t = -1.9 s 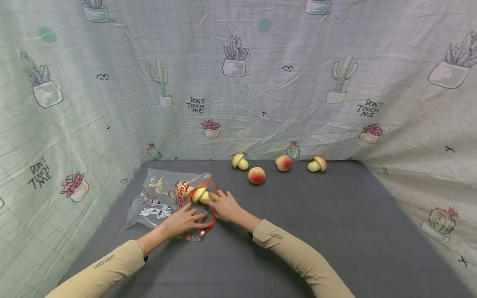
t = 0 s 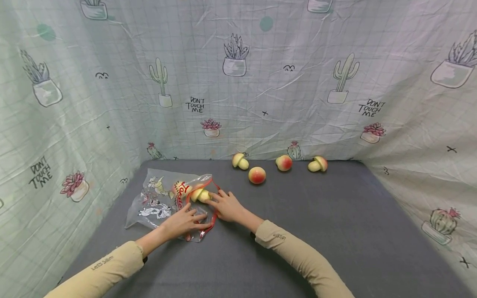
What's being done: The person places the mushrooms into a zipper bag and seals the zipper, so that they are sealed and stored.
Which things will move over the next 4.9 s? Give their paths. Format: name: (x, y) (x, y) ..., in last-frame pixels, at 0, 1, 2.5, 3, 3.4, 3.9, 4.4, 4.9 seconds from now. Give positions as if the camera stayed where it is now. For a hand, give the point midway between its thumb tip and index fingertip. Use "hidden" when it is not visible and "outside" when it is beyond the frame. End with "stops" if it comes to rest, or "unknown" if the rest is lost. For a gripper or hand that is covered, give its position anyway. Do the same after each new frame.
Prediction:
right hand: (208, 207) (205, 206) (205, 204) (204, 206) (203, 206) (203, 207) (206, 207) (217, 204)

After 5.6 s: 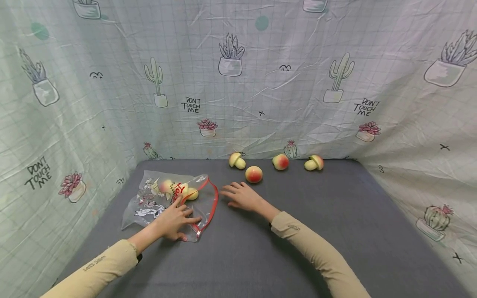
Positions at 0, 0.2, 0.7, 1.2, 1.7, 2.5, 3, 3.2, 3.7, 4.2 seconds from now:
right hand: (223, 200) (225, 197) (237, 186) (245, 180) (246, 176) (243, 172) (244, 174) (245, 175) (250, 178) (252, 177)

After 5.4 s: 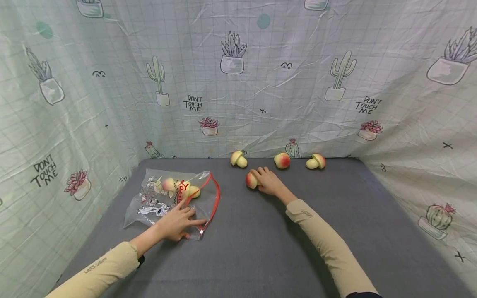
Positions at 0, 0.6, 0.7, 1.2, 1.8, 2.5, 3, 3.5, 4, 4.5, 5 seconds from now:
yellow toy mushroom with red cap: (253, 180) (251, 184) (251, 184) (247, 187) (240, 191) (226, 197) (213, 202) (204, 201) (203, 200) (208, 195) (210, 195)
right hand: (253, 179) (251, 182) (251, 183) (247, 186) (240, 191) (225, 197) (214, 201) (204, 200) (203, 199) (210, 196) (212, 199)

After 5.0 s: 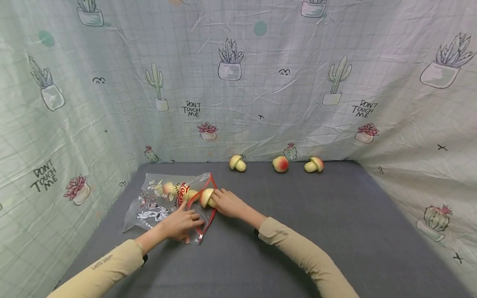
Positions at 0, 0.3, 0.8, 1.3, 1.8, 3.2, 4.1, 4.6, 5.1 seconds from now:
yellow toy mushroom with red cap: (209, 199) (209, 199) (208, 199) (208, 197) (208, 196) (200, 193) stops

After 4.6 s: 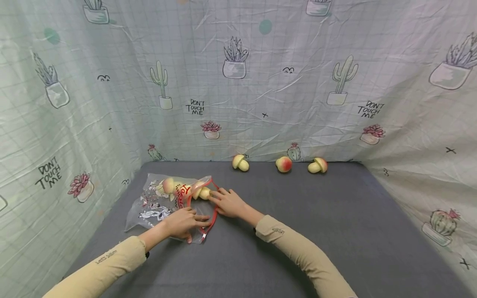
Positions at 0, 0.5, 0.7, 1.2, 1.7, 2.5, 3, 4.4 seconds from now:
yellow toy mushroom with red cap: (201, 192) (201, 192) (200, 191) (197, 190) (194, 189) stops
right hand: (209, 204) (208, 203) (206, 203) (203, 203) (199, 204) (198, 204) (200, 204) (249, 188)

